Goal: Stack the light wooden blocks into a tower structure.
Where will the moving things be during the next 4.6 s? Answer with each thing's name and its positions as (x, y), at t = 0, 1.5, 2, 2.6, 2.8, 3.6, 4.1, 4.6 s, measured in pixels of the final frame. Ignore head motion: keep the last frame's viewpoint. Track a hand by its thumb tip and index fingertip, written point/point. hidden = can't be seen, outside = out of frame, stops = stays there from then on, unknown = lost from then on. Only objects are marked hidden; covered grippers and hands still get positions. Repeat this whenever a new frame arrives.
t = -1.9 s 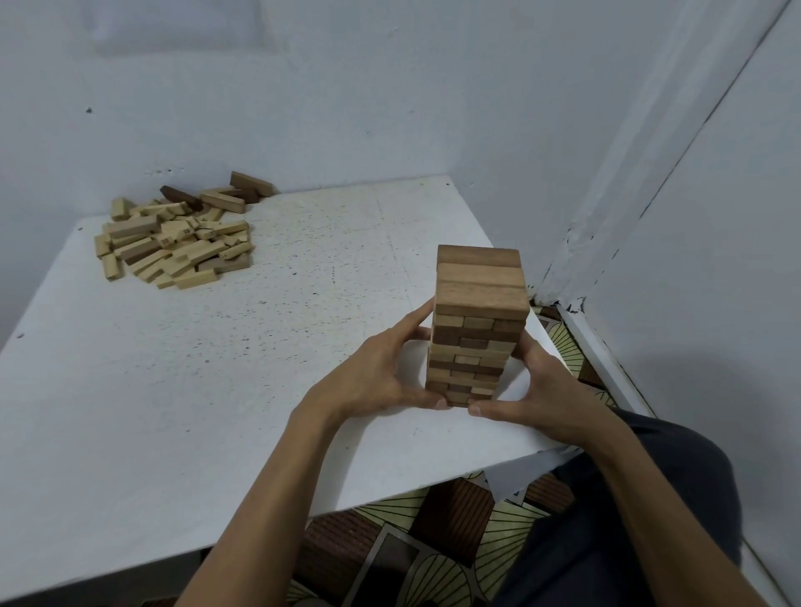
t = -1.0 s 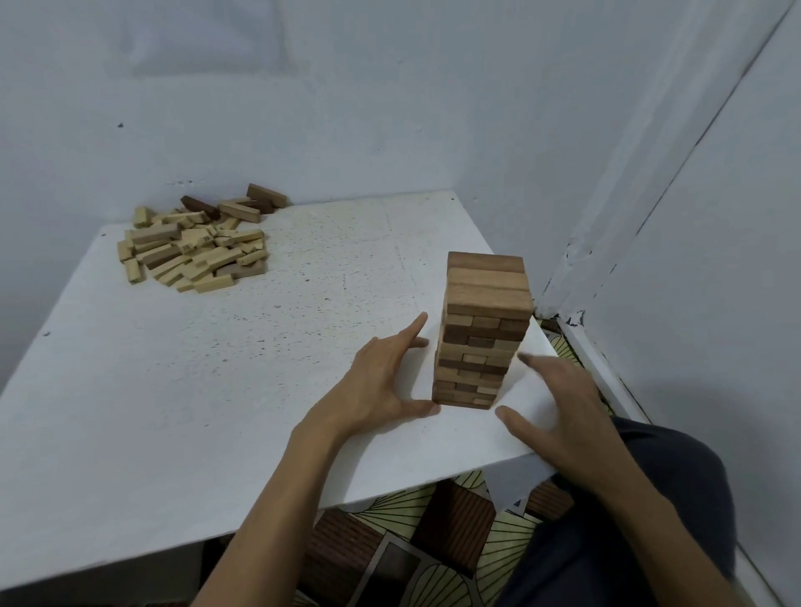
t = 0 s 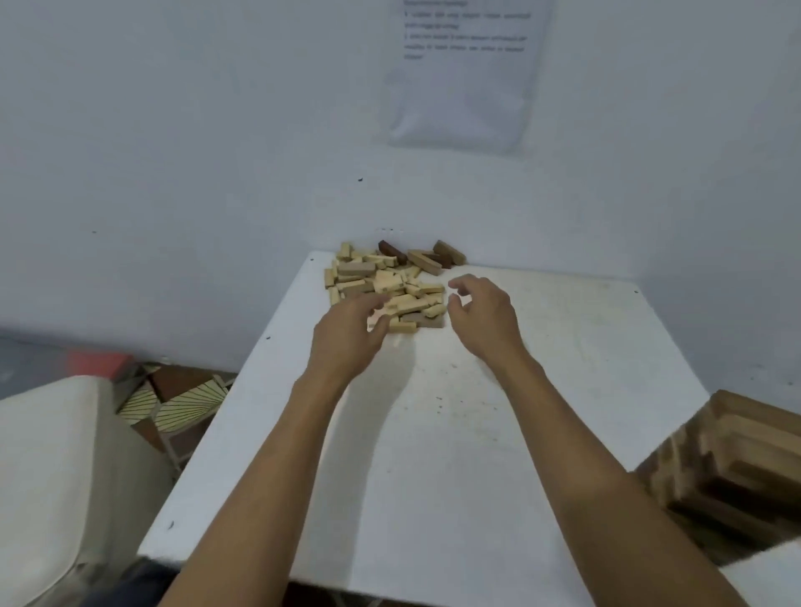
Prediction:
tan wooden block: (354, 287) (362, 291) (393, 390) (420, 444) (425, 461) (429, 467) (428, 465) (424, 471)
dark brown wooden block: (441, 260) (449, 288) (419, 433) (440, 474) (440, 474) (448, 472) stops
light wooden block: (424, 262) (436, 278) (432, 420) (460, 444) (476, 459) (467, 470) (467, 467) (470, 476)
left hand: (386, 315)/(388, 297) (355, 302)/(356, 291) (383, 398)/(388, 380) (412, 461)/(416, 442) (431, 473)/(429, 453) (445, 494)/(444, 419) (444, 494)/(443, 407) (443, 505)/(429, 381)
right hand: (454, 293)/(450, 282) (440, 288)/(441, 275) (447, 431)/(428, 420) (467, 443)/(471, 438) (476, 442)/(491, 473) (469, 495)/(454, 433) (456, 502)/(456, 410) (455, 508)/(451, 411)

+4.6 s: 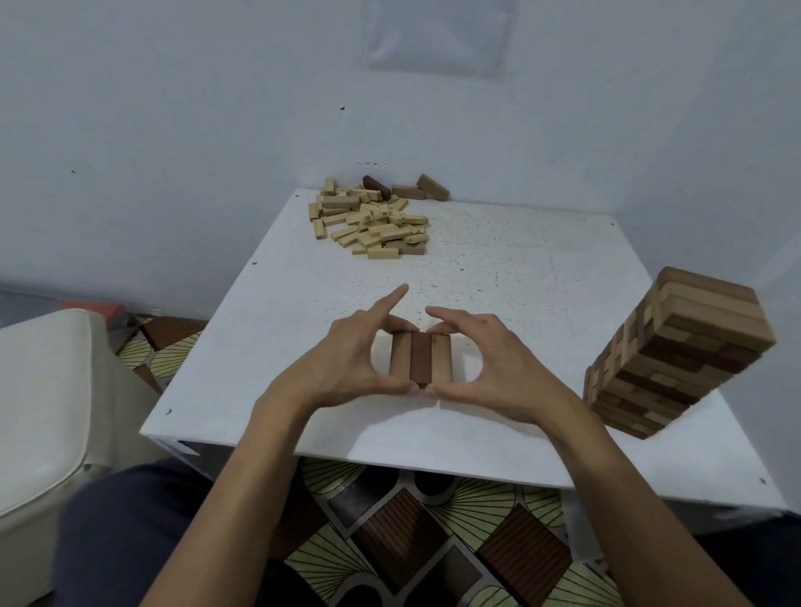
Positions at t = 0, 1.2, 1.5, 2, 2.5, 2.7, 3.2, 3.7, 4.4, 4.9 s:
tan wooden block: (400, 357) (731, 285) (713, 284) stops
dark brown wooden block: (421, 358) (757, 294) (734, 293) (725, 295) stops
light wooden block: (442, 359) outside (786, 301) stops
left hand: (417, 387)/(406, 281) (744, 325)/(747, 182) (723, 321)/(732, 189) (774, 296)/(737, 187) (697, 232)/(674, 214) (698, 234)/(683, 221) (693, 243)/(679, 229) (706, 247)/(679, 229) (741, 338)/(713, 207) (715, 331)/(709, 207)
right hand: (429, 390)/(426, 307) (771, 336)/(784, 213) (751, 331)/(766, 215) (773, 306)/(790, 206) outside outside outside outside/(792, 253) (752, 340)/outside (733, 340)/(779, 232)

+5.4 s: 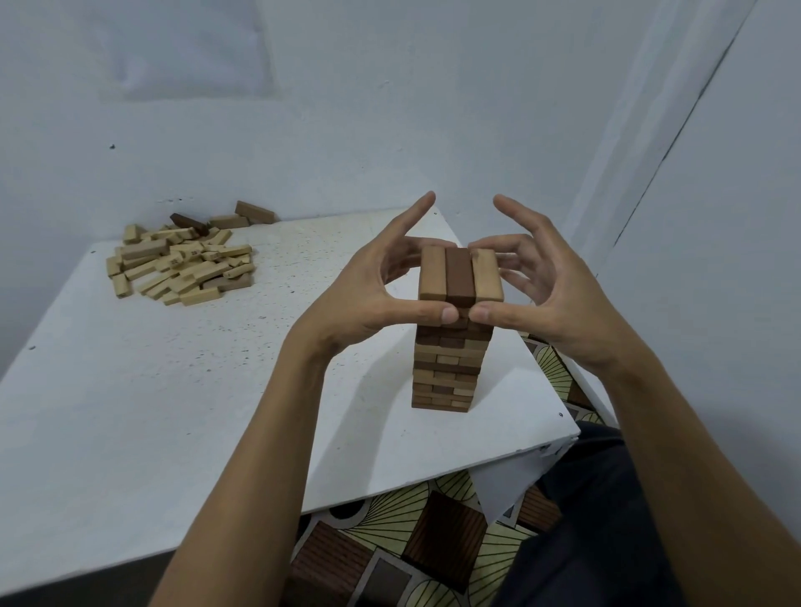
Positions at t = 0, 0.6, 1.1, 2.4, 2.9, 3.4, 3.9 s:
left hand: (449, 310)/(427, 200) (451, 308)/(431, 200) (454, 310)/(434, 203) (447, 339)/(432, 234) (445, 345)/(432, 244) (445, 353)/(434, 265) (437, 365)/(433, 279)
right hand: (473, 309)/(497, 203) (470, 312)/(492, 210) (468, 311)/(489, 211) (464, 333)/(488, 228) (465, 343)/(484, 240) (464, 356)/(482, 257) (462, 365)/(476, 268)

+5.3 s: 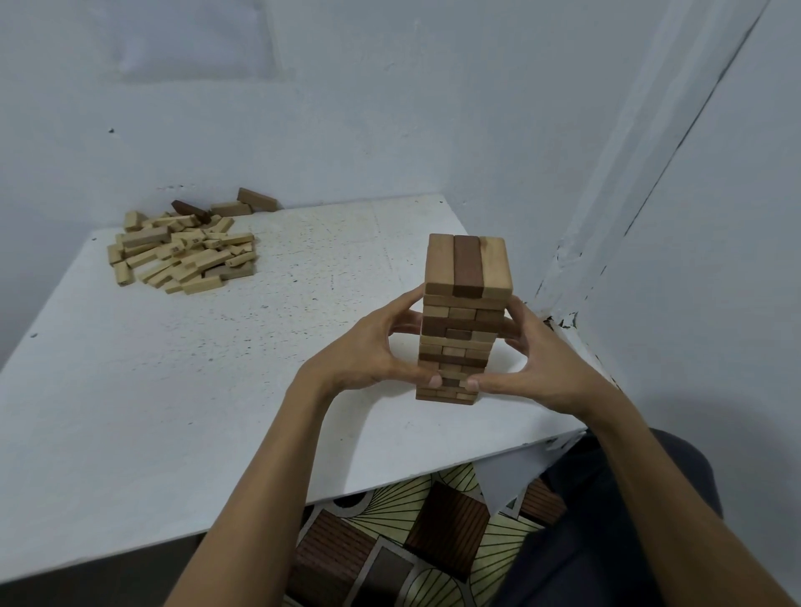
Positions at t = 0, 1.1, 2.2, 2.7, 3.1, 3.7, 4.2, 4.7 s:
greyish tan wooden block: (145, 237) (145, 237) (145, 237) (146, 232) (155, 234) (156, 238) (153, 238) (150, 253)
tan wooden block: (230, 209) (230, 209) (230, 209) (230, 209) (230, 209) (226, 210) (237, 216) (241, 222)
left hand: (436, 379)/(436, 298) (437, 401)/(437, 331) (170, 303)/(172, 280) (134, 244)/(143, 233) (139, 241)/(149, 223) (141, 242)/(148, 228) (139, 242)/(145, 229) (151, 256)/(146, 240)
right hand: (465, 380)/(478, 287) (460, 406)/(480, 314) (237, 269)/(234, 257) (239, 202)/(232, 194) (245, 216)/(246, 206) (240, 210)/(241, 206) (260, 208)/(251, 205) (249, 225)/(255, 236)

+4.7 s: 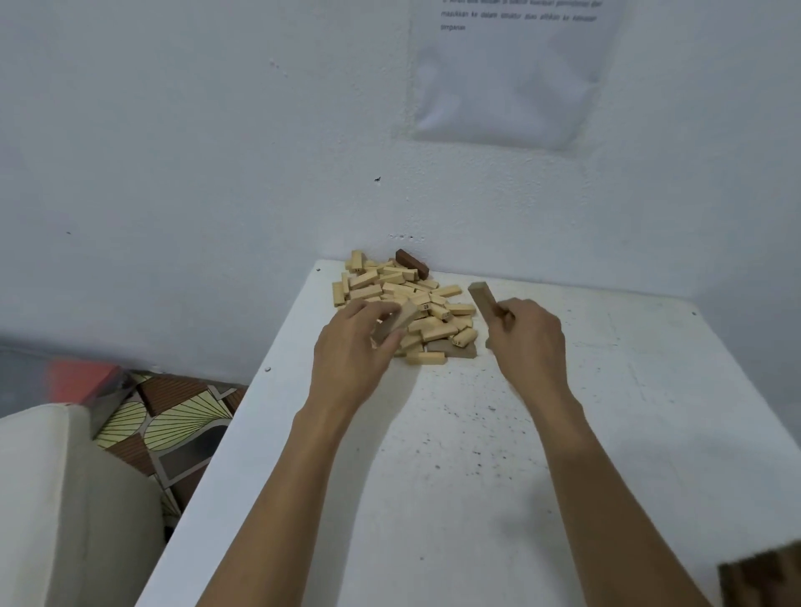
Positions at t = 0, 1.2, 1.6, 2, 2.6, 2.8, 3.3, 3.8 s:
greyish tan wooden block: (397, 322) (460, 485) (461, 497) (460, 507) (471, 487) (487, 509) (486, 507) (483, 502)
tan wooden block: (483, 302) (479, 507) (480, 508) (481, 512) (483, 507) (496, 531) (488, 530) (485, 525)
light brown wooden block: hidden (515, 520) (500, 513) (503, 515) (500, 521) (505, 557) (489, 556) (487, 553)
left hand: (401, 328)/(398, 308) (463, 506)/(463, 467) (506, 545)/(464, 484) (524, 572)/(470, 507) (503, 550)/(472, 485) (491, 579)/(490, 491) (476, 587)/(436, 459) (466, 550)/(424, 499)
right hand: (496, 311)/(494, 321) (507, 476)/(517, 473) (513, 497)/(489, 484) (524, 516)/(516, 517) (513, 527)/(493, 475) (508, 565)/(491, 471) (497, 582)/(537, 464) (506, 603)/(530, 483)

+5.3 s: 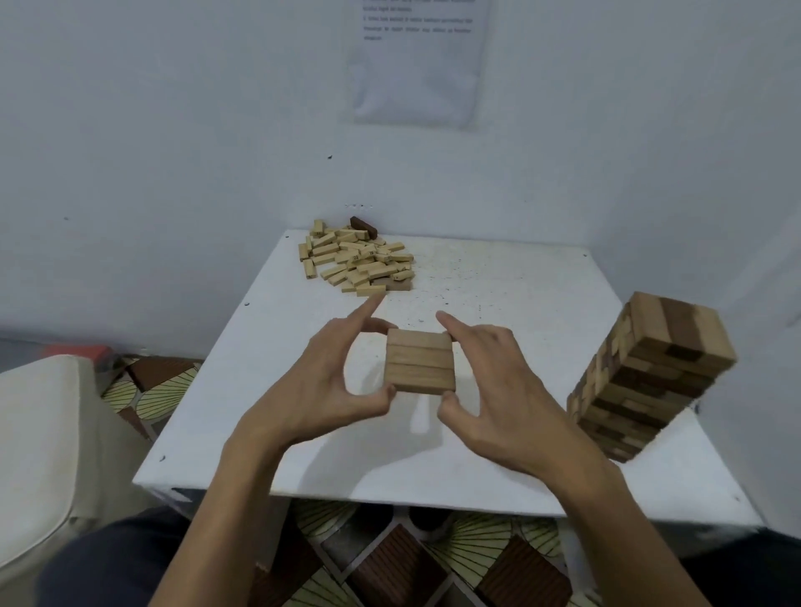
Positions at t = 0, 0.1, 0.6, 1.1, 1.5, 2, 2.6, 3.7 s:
greyish tan wooden block: (419, 339) (442, 323) (696, 280) (703, 288) (697, 293) stops
tan wooden block: (419, 357) (441, 341) (697, 298) (701, 304) (697, 309) stops
light brown wooden block: (419, 378) (440, 365) (696, 323) (700, 326) (694, 331) stops
left hand: (393, 387)/(385, 284) (409, 377)/(403, 262) (649, 328)/(644, 206) (674, 326)/(664, 223) (672, 330)/(662, 229) (656, 265)/(637, 240) (656, 278)/(654, 261) (682, 356)/(657, 242)
right hand: (441, 393)/(437, 308) (463, 385)/(460, 287) (724, 344)/(742, 231) (740, 350)/(739, 251) (739, 352)/(734, 255) outside/(779, 266) (787, 302)/(742, 268) (693, 362)/(729, 264)

